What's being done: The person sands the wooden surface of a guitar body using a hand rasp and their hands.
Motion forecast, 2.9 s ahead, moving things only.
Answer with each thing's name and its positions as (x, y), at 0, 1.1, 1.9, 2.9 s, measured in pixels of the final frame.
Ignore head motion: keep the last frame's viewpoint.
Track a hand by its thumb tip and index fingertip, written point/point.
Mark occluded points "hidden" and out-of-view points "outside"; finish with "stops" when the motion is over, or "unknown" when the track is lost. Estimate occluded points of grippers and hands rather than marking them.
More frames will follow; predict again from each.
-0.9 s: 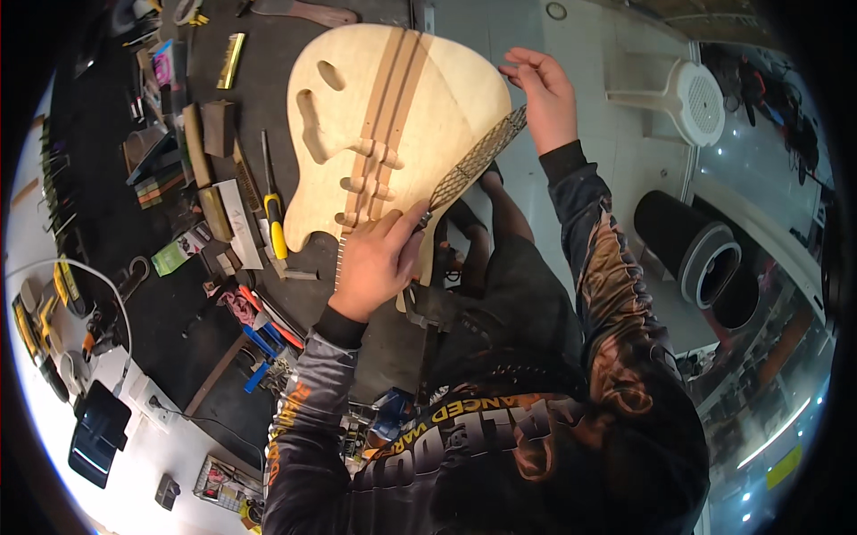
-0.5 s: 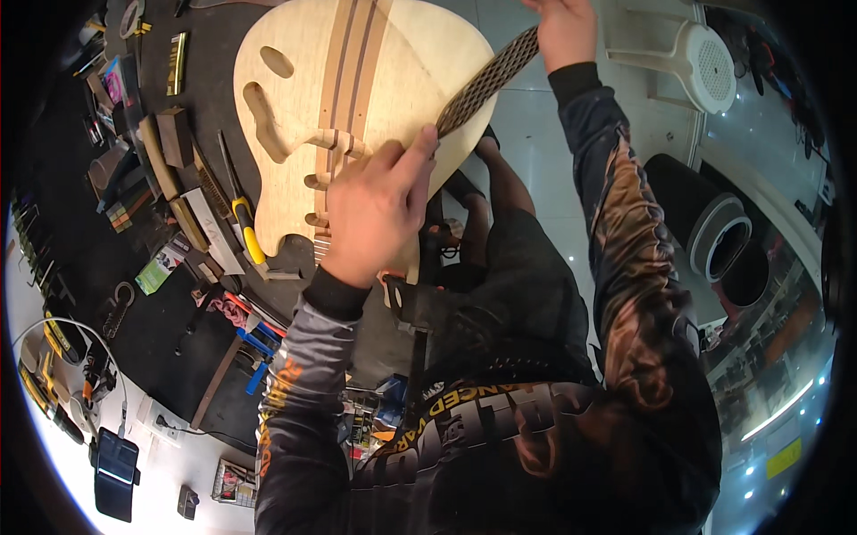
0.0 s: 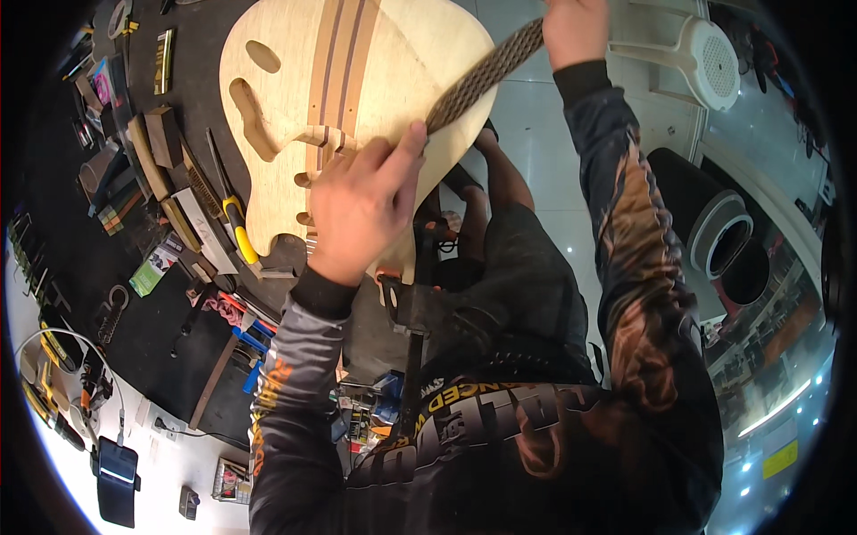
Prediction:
long lattice-toothed metal hand rasp: (482, 76) (462, 132) (454, 142) (470, 70)
left hand: (406, 175)/(418, 134) (399, 212)/(408, 177) (396, 218)/(400, 182) (405, 175)/(406, 141)
right hand: outside (544, 15)/(535, 6) (526, 28)/(512, 19) outside

